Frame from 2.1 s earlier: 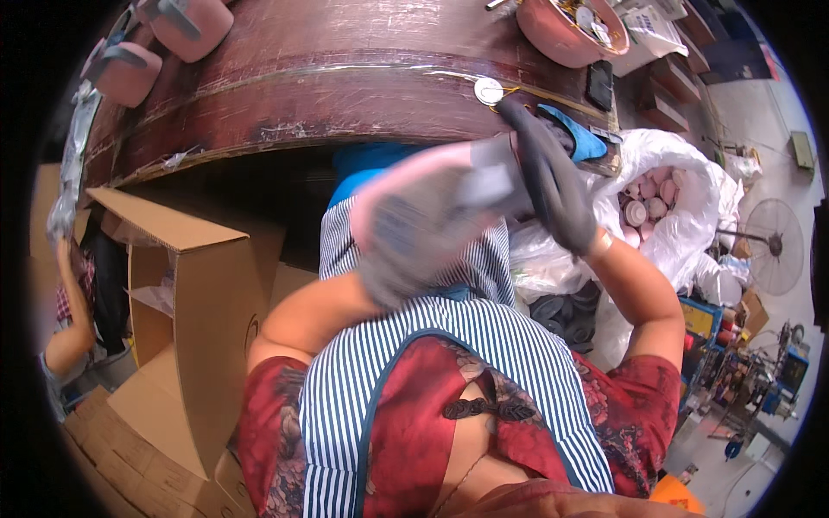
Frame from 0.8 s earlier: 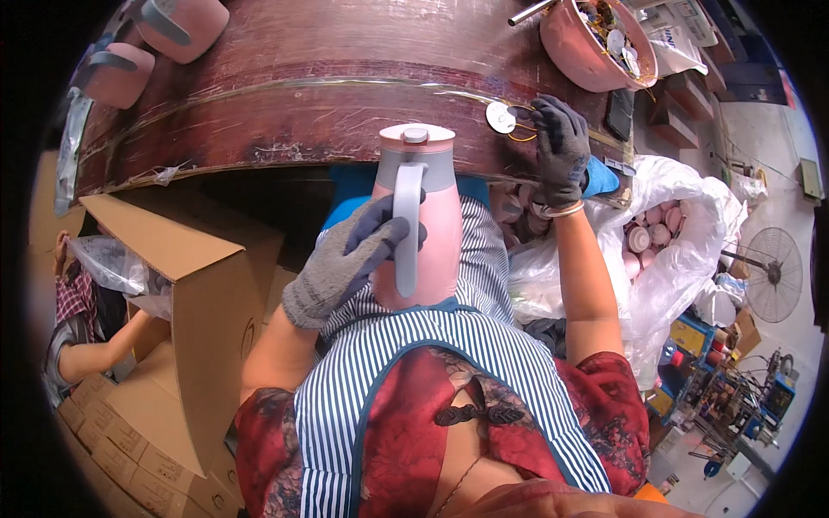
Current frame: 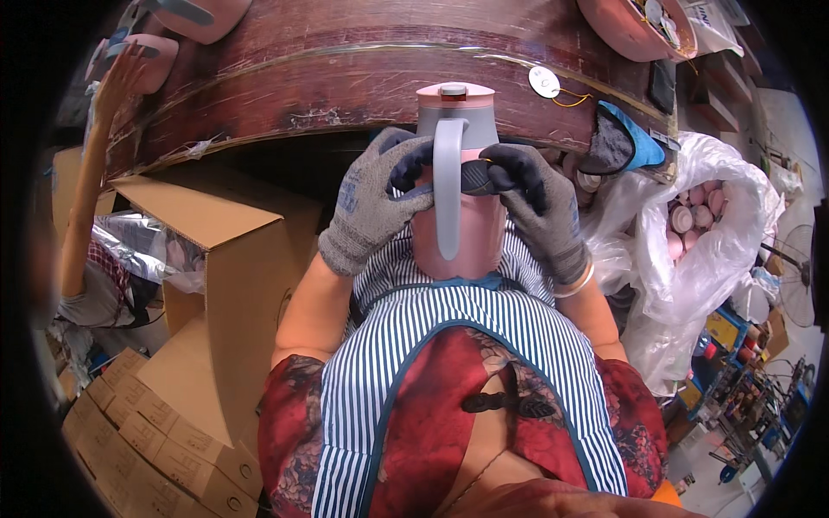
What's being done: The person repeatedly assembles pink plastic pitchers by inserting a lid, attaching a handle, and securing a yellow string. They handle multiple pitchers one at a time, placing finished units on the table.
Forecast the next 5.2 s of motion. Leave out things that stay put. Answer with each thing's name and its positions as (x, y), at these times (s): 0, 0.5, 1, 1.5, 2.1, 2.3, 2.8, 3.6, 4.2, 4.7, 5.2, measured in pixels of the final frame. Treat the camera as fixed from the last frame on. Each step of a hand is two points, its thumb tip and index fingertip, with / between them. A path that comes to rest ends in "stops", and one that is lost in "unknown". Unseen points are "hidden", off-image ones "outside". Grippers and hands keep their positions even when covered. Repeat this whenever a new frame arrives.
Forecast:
pink pitcher with grey handle: (457, 188) (462, 188) (474, 182) (451, 206) (463, 196) (471, 214) (453, 220) (378, 196) (414, 148) (438, 153) (401, 159)
round tag with yellow string: (477, 177) (490, 187) (512, 127) (482, 146) (453, 164) (477, 181) hidden hidden (290, 122) (310, 129) (351, 147)
grey threaded base cap: hidden hidden hidden hidden hidden hidden (607, 315) (529, 199) (556, 168) (574, 169) hidden
pink pitcher lid: (455, 93) (472, 98) (511, 81) (508, 96) (505, 110) (527, 135) (508, 142) hidden hidden hidden (246, 142)
left hand: (438, 192)/(436, 144) (438, 183)/(441, 171) (438, 112)/(464, 74) (342, 66)/(365, 44) (465, 152)/(484, 112) (492, 178)/(506, 132) (477, 167)/(486, 113) (297, 161)/(296, 167) (279, 128)/(284, 136) (283, 125)/(276, 116) (344, 175)/(293, 125)
right hand: (497, 179)/(493, 150) (505, 182)/(510, 136) (510, 105)/(522, 47) (443, 144)/(473, 86) (590, 305)/(592, 310) (575, 279)/(580, 286) (606, 322)/(617, 320) (533, 225)/(538, 195) (557, 276)/(557, 180) (565, 255)/(536, 174) (506, 160)/(460, 162)

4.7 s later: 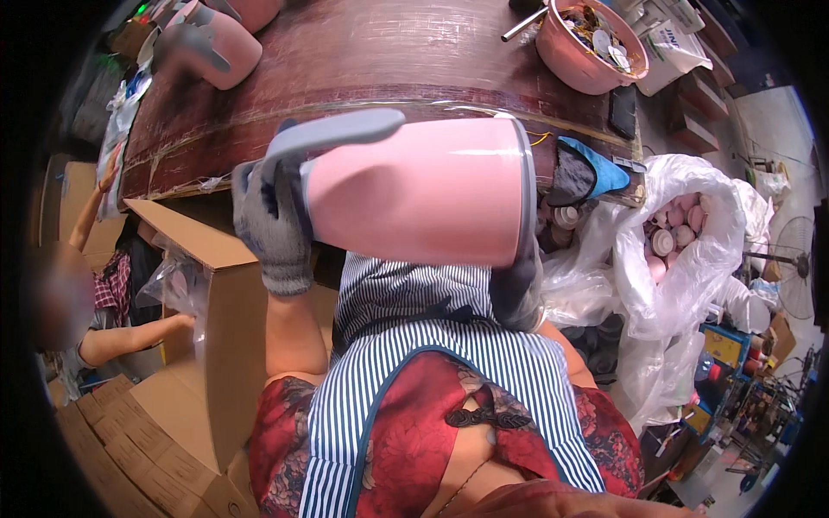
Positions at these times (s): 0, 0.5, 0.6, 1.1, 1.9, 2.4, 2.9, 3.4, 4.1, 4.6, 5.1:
pink pitcher with grey handle: (412, 190) (382, 197) (347, 175) (192, 85) (182, 95) stops
pink pitcher with grey handle: hidden hidden hidden outside (360, 85) (483, 178) (462, 183) (484, 247) (458, 258) (461, 247) (459, 247)
round tag with yellow string: (307, 164) (334, 170) (295, 119) hidden hidden hidden hidden hidden hidden hidden hidden
pink pitcher lid: hidden (263, 159) (252, 121) hidden hidden hidden hidden hidden hidden hidden hidden
pink pitcher lid: hidden hidden hidden hidden hidden hidden hidden (557, 226) (526, 235) (547, 237) (539, 226)
left hand: (287, 161)/(282, 154) (329, 191)/(295, 151) (286, 155)/(265, 113) (158, 87)/(174, 48) (253, 110)/(233, 83) (345, 177)/(343, 137) (348, 211)/(334, 166) (453, 256)/(462, 215) (460, 288)/(455, 248) (498, 272)/(496, 237) (492, 269)/(486, 231)
right hand: (520, 265)/(496, 202) (475, 197)/(436, 202) (488, 200)/(450, 204) (495, 209)/(474, 197) (661, 208)/(660, 223) (639, 226)/(639, 227) (627, 232)/(639, 233) (532, 273)/(589, 205) (508, 265)/(525, 191) (545, 193)/(534, 172) (542, 188)/(515, 163)

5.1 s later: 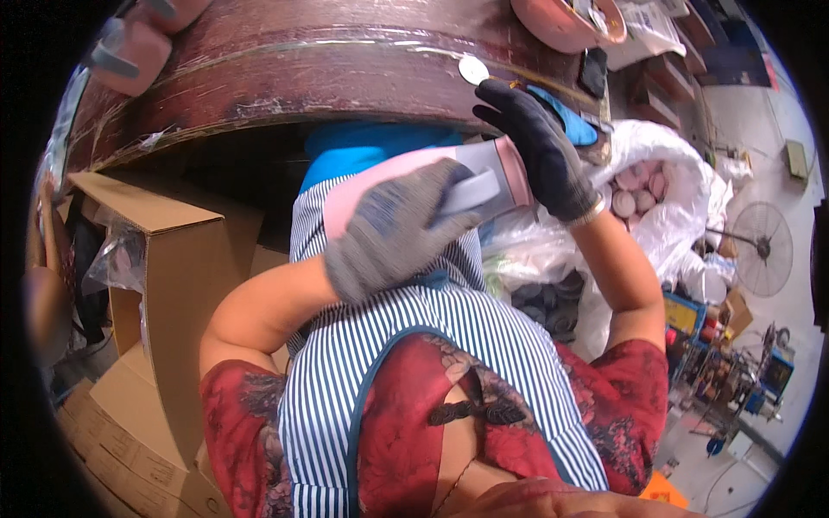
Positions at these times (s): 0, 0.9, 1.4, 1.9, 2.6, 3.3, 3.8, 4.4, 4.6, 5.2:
pink pitcher with grey handle: (421, 194) (377, 171) (388, 166) (394, 164) (389, 144) (385, 156) (377, 175) (311, 174) (321, 136) (333, 178)
round tag with yellow string: (473, 70) (464, 89) (456, 122) (431, 115) (393, 96) (378, 115) (369, 126) (311, 147) (294, 154) (254, 173)
grey threaded base cap: hidden hidden hidden hidden hidden hidden (544, 307) (528, 326) (548, 290) (464, 186)
pink pitcher lid: (513, 171) (363, 77) (381, 80) (392, 80) (389, 59) (372, 74) (380, 72) hidden hidden hidden
left hand: (463, 213)/(456, 172) (344, 136)/(362, 127) (383, 170)/(381, 138) (391, 163)/(387, 132) (338, 100)/(364, 60) (320, 109)/(322, 74) (375, 99)/(379, 77) (256, 115)/(249, 105) (235, 94)/(228, 96) (231, 168)/(232, 170)
right hand: (519, 131)/(488, 105) (451, 130)/(469, 89) (459, 130)/(459, 110) (428, 136)/(445, 105) (413, 119)/(425, 69) (395, 162)/(387, 120) (540, 297)/(552, 294) (509, 328)/(517, 318) (556, 304)/(579, 284) (449, 213)/(473, 171)

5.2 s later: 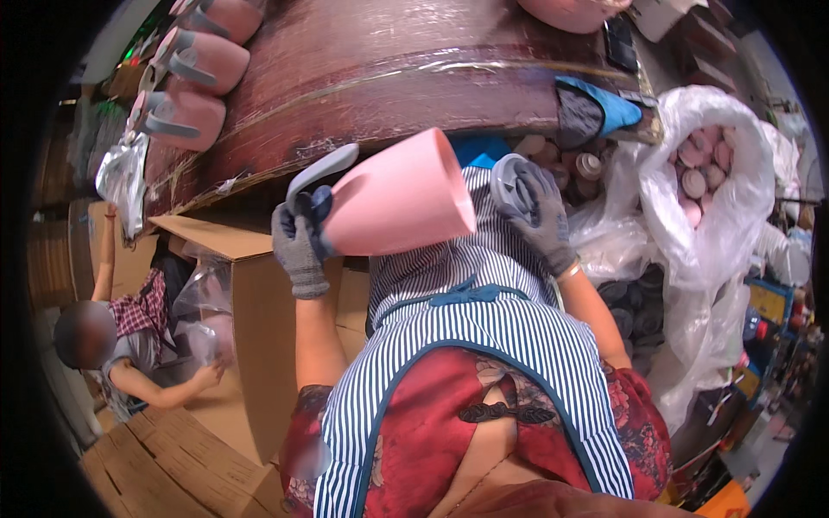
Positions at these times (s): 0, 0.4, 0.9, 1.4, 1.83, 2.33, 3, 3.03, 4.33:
pink pitcher with grey handle: (395, 198) (425, 192) (422, 183) (372, 166) (199, 107) (166, 128) stops
pink pitcher with grey handle: outside outside outside outside outside outside (363, 26) (373, 33) (446, 217)
round tag with yellow string: (319, 203) (334, 178) (331, 174) (326, 168) hidden hidden hidden hidden hidden
grey threaded base cap: (514, 186) (506, 166) (549, 164) hidden hidden hidden hidden hidden hidden
left hand: (297, 202)/(299, 203) (303, 171)/(314, 173) (265, 169)/(276, 147) (273, 151)/(269, 120) (170, 106)/(179, 75) outside outside (351, 1)/outside (418, 187)/(412, 146)
right hand: (504, 216)/(522, 170) (487, 246)/(490, 145) (503, 210)/(514, 107) (508, 149)/(465, 153) (506, 149)/(479, 146) (508, 90)/(488, 99) (660, 173)/(641, 165) (640, 177)/(622, 173) (530, 266)/(477, 155)

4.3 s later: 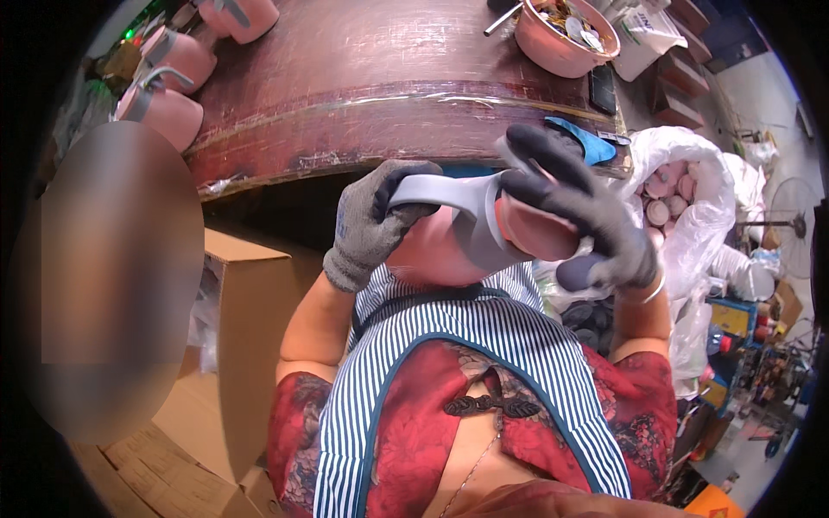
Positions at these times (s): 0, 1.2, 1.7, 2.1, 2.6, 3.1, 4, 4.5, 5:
pink pitcher with grey handle: (447, 236) (470, 232) (505, 255) (443, 222) (429, 242) (428, 237) (384, 163) (379, 188) (385, 204)
grey threaded base cap: hidden hidden hidden hidden (570, 346) (504, 252) (525, 185) (509, 200) (497, 207)
pink pitcher lid: (538, 223) (549, 222) (563, 225) (451, 136) (418, 147) (392, 160) (298, 253) (303, 264) (308, 273)
left hand: (439, 205)/(433, 168) (464, 206)/(472, 176) (485, 227)/(487, 197) (388, 192)/(392, 168) (384, 194)/(370, 162) (381, 209)/(386, 166) (266, 155)/(278, 165) (277, 195)/(282, 192) (284, 202)/(288, 203)
right hand: (541, 272)/(510, 181) (543, 281)/(528, 215) (578, 221)/(574, 189) (533, 343)/(542, 344) (568, 333)/(579, 332) (500, 257)/(506, 222) (525, 237)/(551, 139) (507, 248)/(511, 213) (482, 222)/(497, 186)

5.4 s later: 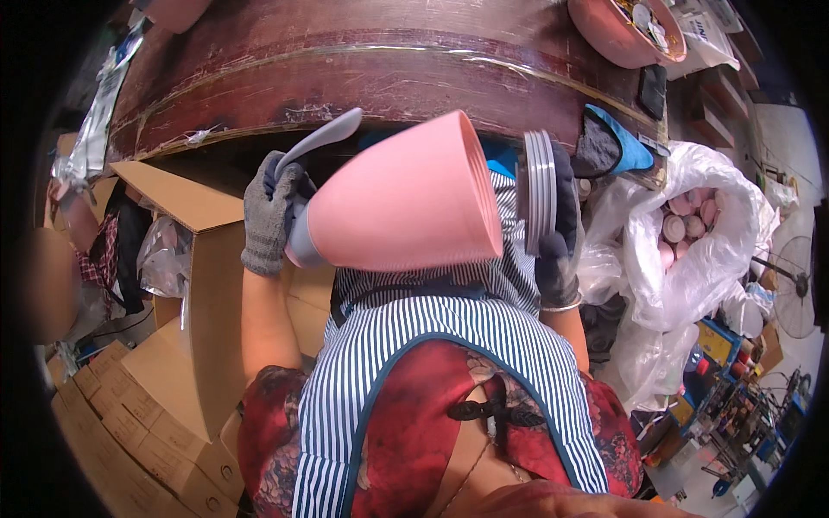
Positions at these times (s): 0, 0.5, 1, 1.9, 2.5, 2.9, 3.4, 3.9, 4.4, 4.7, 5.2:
pink pitcher with grey handle: (395, 201) (432, 202) (475, 162) (454, 189) (466, 221) (467, 207) (470, 193) (471, 179) (500, 136) (501, 121) (469, 145)
round tag with yellow string: hidden hidden hidden (663, 44) (511, 155) (488, 149) (488, 126) (524, 138) (534, 73) (514, 49) hidden
grey threaded base cap: (538, 192) (553, 205) (587, 185) hidden hidden hidden hidden hidden hidden hidden hidden
pink pitcher lid: (293, 255) hidden hidden (387, 220) (470, 264) (447, 247) (451, 239) (453, 223) (499, 158) (496, 145) (437, 172)
left hand: (296, 164)/(300, 164) (306, 164)/(296, 146) (346, 151)/(321, 130) (419, 107)/(421, 106) (444, 148)/(445, 117) (461, 156)/(442, 101) (439, 111)/(437, 100) (397, 107)/(411, 84) (467, 69)/outside (506, 66)/outside (443, 72)/(490, 49)
right hand: (530, 235)/(542, 160) (551, 235)/(528, 182) (616, 205)/(574, 116) (681, 53)/(685, 50) (508, 156)/(498, 144) (484, 153)/(477, 125) (490, 150)/(477, 109) (522, 149)/(510, 130) (547, 86)/(567, 35) (533, 62)/(554, 16) (501, 61)/(463, 46)

